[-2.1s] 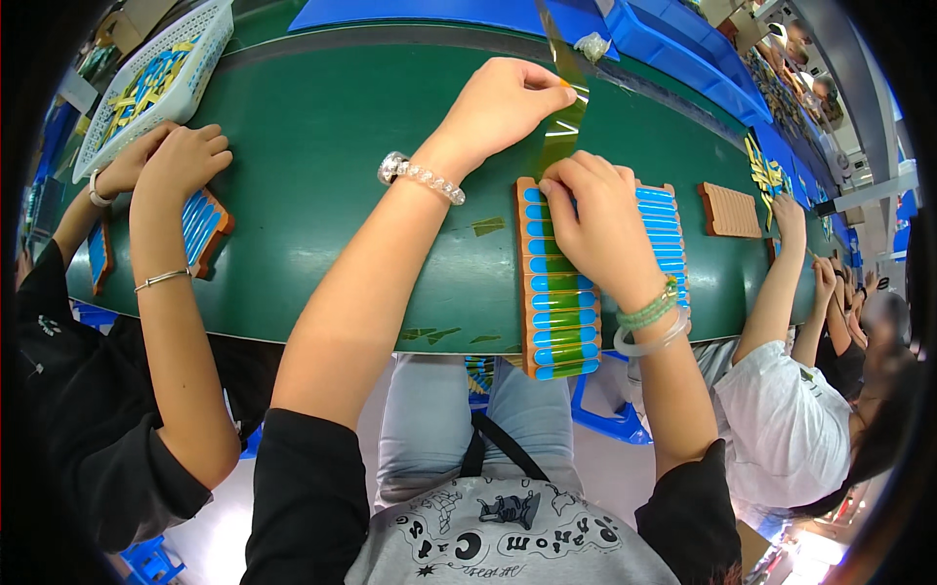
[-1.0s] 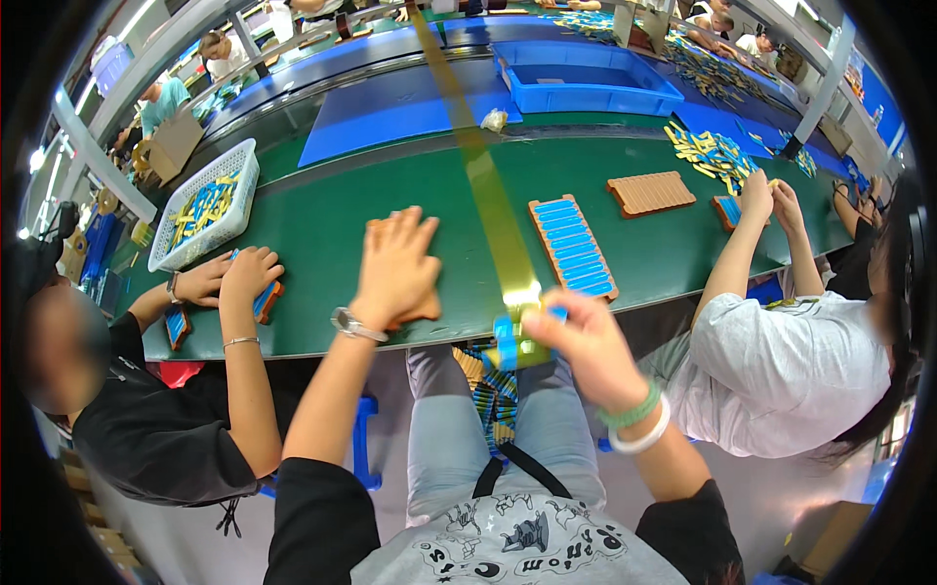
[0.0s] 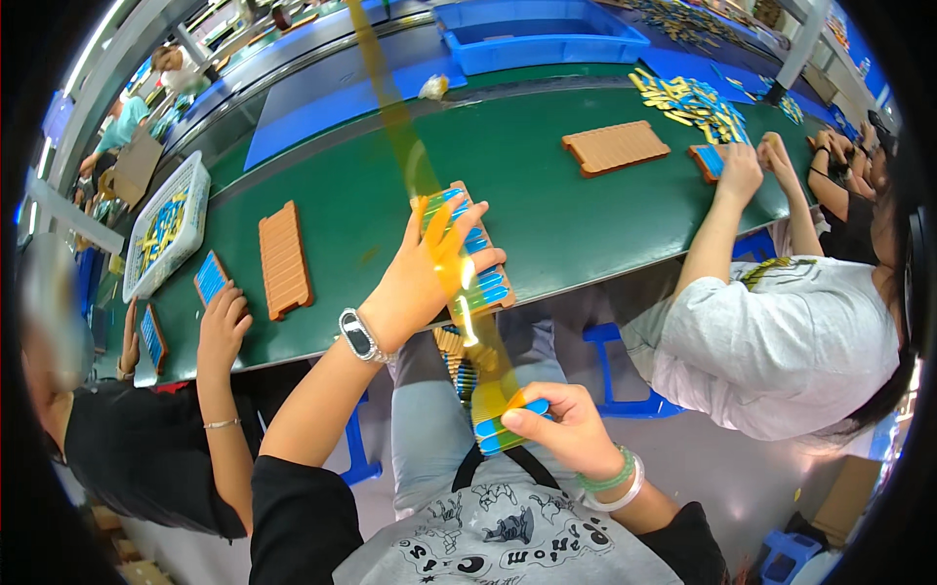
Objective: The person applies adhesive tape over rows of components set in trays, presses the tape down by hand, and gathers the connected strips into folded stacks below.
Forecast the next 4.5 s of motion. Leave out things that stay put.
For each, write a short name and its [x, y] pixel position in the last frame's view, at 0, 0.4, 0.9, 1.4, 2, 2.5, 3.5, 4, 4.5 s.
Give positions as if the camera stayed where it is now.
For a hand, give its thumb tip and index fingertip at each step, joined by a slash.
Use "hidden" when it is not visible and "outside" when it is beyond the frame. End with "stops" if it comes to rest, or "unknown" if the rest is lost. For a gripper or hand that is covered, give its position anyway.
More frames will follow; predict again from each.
yellow translucent adhesive tape: [432, 212] [428, 220] [424, 209] [417, 167] [409, 170] [416, 173] [416, 162] [420, 157] [398, 146]
taped strip of blue components: [509, 427] [501, 424] [508, 422] [494, 352] [489, 345] [490, 341] [452, 277] [463, 265] [462, 253]
left hand: [467, 273]/[502, 252] [391, 144]/[402, 153] [413, 158]/[412, 163] [401, 108]/[392, 111] [391, 111]/[384, 113] [393, 113]/[386, 113] [405, 117]/[402, 117] [414, 129]/[413, 129] [371, 95]/[376, 90]
right hand: [505, 418]/[503, 422] [499, 414]/[501, 418] [502, 421]/[501, 414] [494, 338]/[492, 324] [494, 330]/[489, 312] [492, 328]/[488, 311] [456, 254]/[454, 252] [428, 196]/[430, 198] [480, 194]/[474, 188]

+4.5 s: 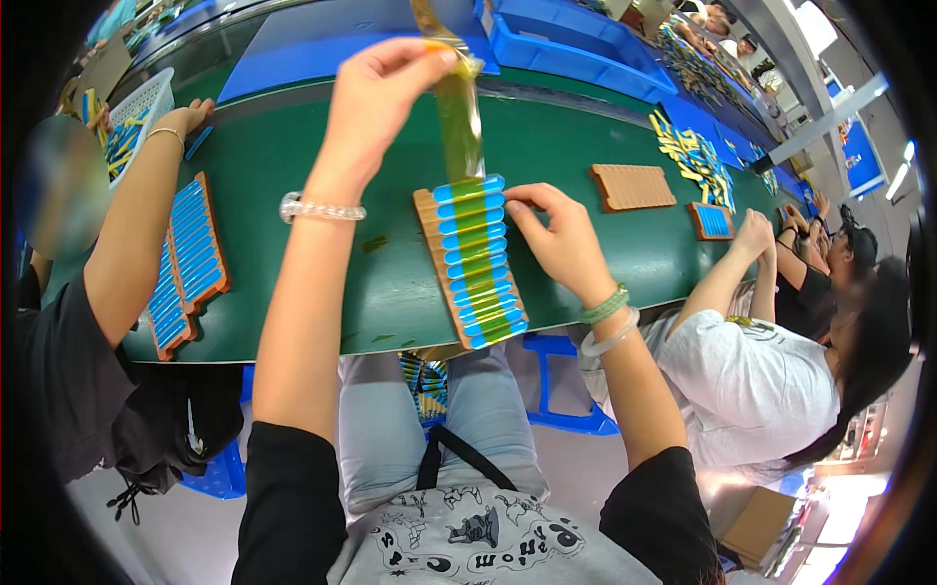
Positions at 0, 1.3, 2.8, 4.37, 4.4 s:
yellow translucent adhesive tape: [460, 129] [426, 113] [475, 216] [419, 234] [414, 230]
taped strip of blue components: [480, 263] [438, 308] [499, 402] [444, 428] [440, 428]
orange grooved tray: [171, 289] [171, 289] [283, 248] [372, 261] [372, 261]
orange grooved tray: [204, 237] [204, 237] [345, 218] [433, 213] [433, 213]
left hand: [454, 58]/[454, 53] [417, 43]/[419, 50] [314, 306]/[242, 255] [364, 149]/[367, 160] [371, 132]/[373, 149]
right hand: [518, 206]/[510, 197] [429, 192]/[422, 184] [513, 379]/[508, 385] [457, 410]/[455, 417] [452, 411]/[450, 419]

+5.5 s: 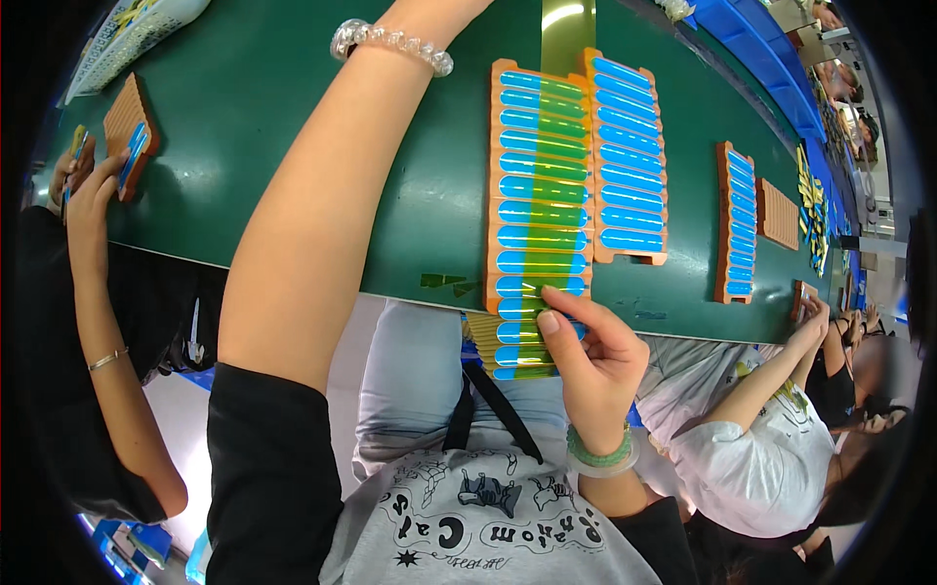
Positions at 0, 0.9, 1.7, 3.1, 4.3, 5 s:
yellow translucent adhesive tape: [567, 44] [572, 50] [574, 21] [859, 105] [692, 194] [671, 210]
taped strip of blue components: [524, 341] [527, 330] [530, 230] [702, 318] [583, 486] [587, 437]
orange grooved tray: [540, 187] [540, 187] [540, 187] [558, 215] [312, 85] [312, 85]
orange grooved tray: [628, 156] [628, 156] [628, 156] [628, 156] [613, 150] [640, 226]
left hand: outside outside outside [620, 126]/[620, 34] [549, 93]/[609, 61] [667, 55]/[653, 53]
right hand: [539, 324]/[546, 291] [542, 325]/[549, 289] [552, 220]/[554, 213] [834, 203]/[811, 199] [606, 474]/[604, 470] [609, 425]/[607, 425]

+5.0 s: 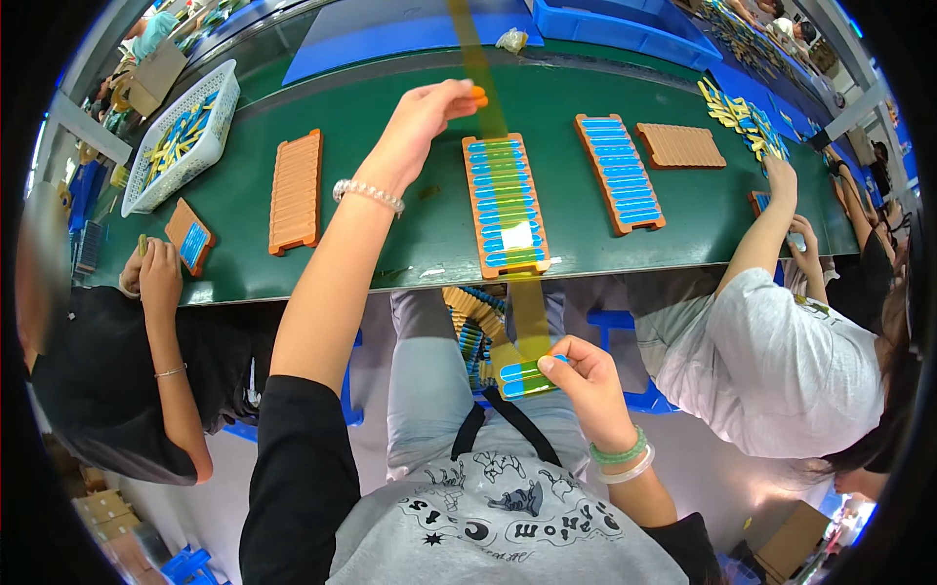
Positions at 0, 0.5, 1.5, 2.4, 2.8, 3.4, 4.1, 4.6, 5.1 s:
yellow translucent adhesive tape: [504, 183] [493, 104] [501, 199] [514, 206] [505, 210] [509, 200] [508, 199] [515, 112] [495, 108]
taped strip of blue components: [527, 377] [517, 314] [507, 415] [533, 408] [527, 404] [531, 402] [533, 399] [534, 368] [516, 314]
left hand: [470, 91]/[477, 92] [480, 41]/[478, 40] [468, 70]/[470, 67] [470, 271]/[481, 261] [432, 262]/[436, 254] [505, 291]/[522, 261] [448, 163]/[461, 158] [498, 57]/[493, 60] [479, 53]/[473, 55]
right hand: [542, 362]/[544, 365] [529, 298]/[525, 277] [530, 402]/[527, 397] [549, 386]/[548, 394] [544, 384]/[545, 390] [547, 381]/[547, 386] [551, 381]/[552, 387] [551, 345]/[556, 338] [528, 295]/[522, 273]

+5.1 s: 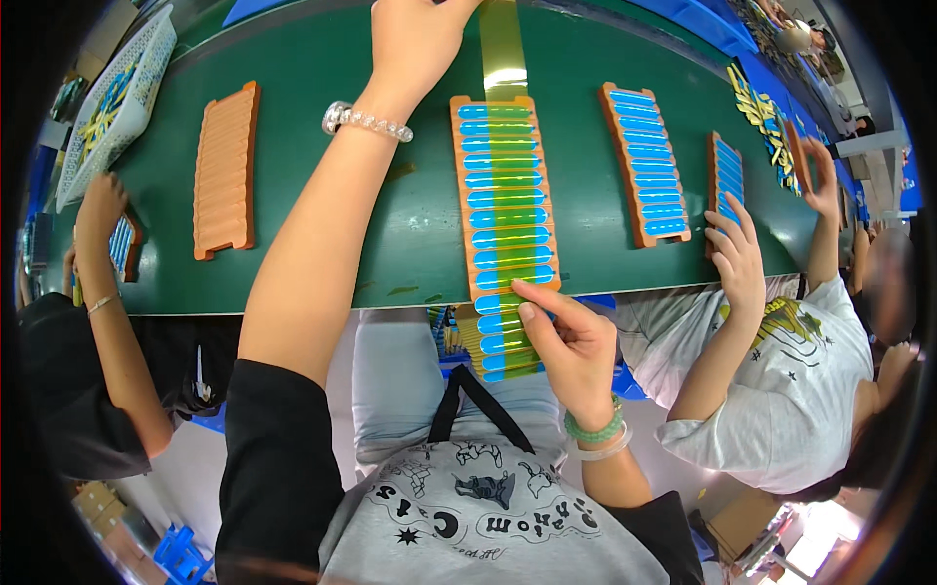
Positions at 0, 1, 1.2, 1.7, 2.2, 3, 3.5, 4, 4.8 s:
yellow translucent adhesive tape: [504, 61] [491, 50] [490, 42] [488, 33] [506, 44] [498, 63] [521, 17] [589, 13] [556, 161]
taped strip of blue components: [507, 336] [491, 295] [500, 223] [491, 199] [494, 219] [506, 206] [521, 199] [533, 296] [531, 470]
orange grooved tray: [504, 197] [504, 197] [504, 197] [504, 197] [504, 197] [504, 197] [504, 197] [466, 174] [258, 179]
left hand: outside outside outside outside outside [514, 16]/[502, 26] outside [503, 169]/[516, 124] [594, 162]/[656, 146]
right hand: [523, 314]/[517, 284] [511, 328]/[516, 290] [488, 339]/[507, 294] [506, 272]/[509, 255] [517, 213]/[519, 211] [515, 105]/[513, 104] [544, 72]/[528, 92] [641, 171]/[617, 181] [566, 457]/[555, 451]

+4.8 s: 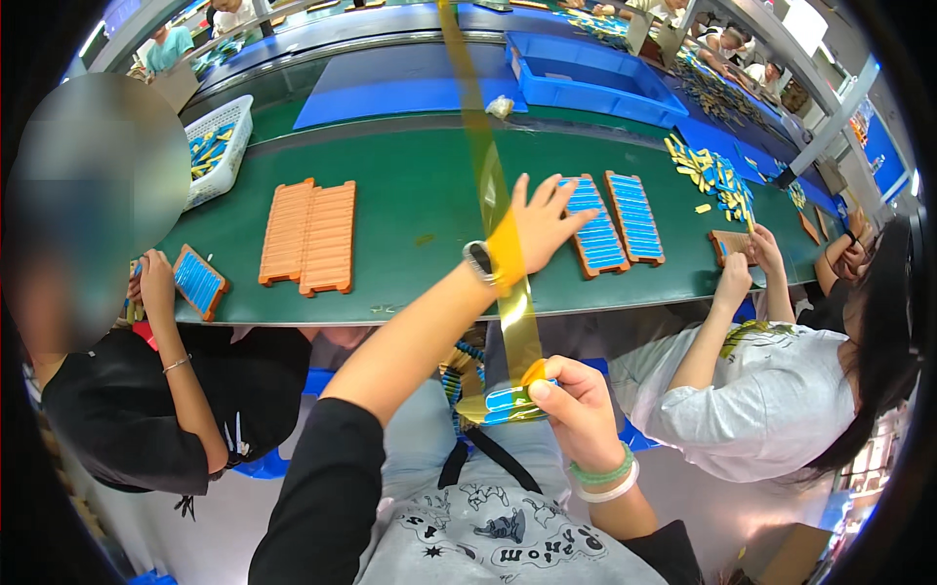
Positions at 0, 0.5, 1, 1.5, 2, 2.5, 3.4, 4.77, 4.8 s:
yellow translucent adhesive tape: [493, 205] [521, 212] [499, 226] [491, 172] [468, 171] [476, 172] [470, 172] [473, 154] [473, 152]
taped strip of blue components: [509, 404] [540, 397] [514, 400] [504, 382] [489, 341] [492, 339] [487, 334] [476, 270] [477, 269]
orange grooved tray: [593, 225] [548, 240] [480, 252] stops
left hand: [548, 229]/[587, 208] [539, 251]/[573, 244] [453, 192]/[463, 176] [481, 116]/[478, 115] [457, 99]/[452, 98] [464, 102]/[459, 97] [457, 104]/[453, 101] [470, 113]/[465, 112] [472, 114]/[467, 114]
right hand: [532, 388]/[526, 390] [559, 381]/[556, 384] [530, 388]/[529, 391] [511, 366]/[510, 369] [502, 327]/[498, 308] [505, 323]/[502, 306] [502, 320]/[497, 304] [477, 237]/[478, 238] [477, 232]/[479, 232]

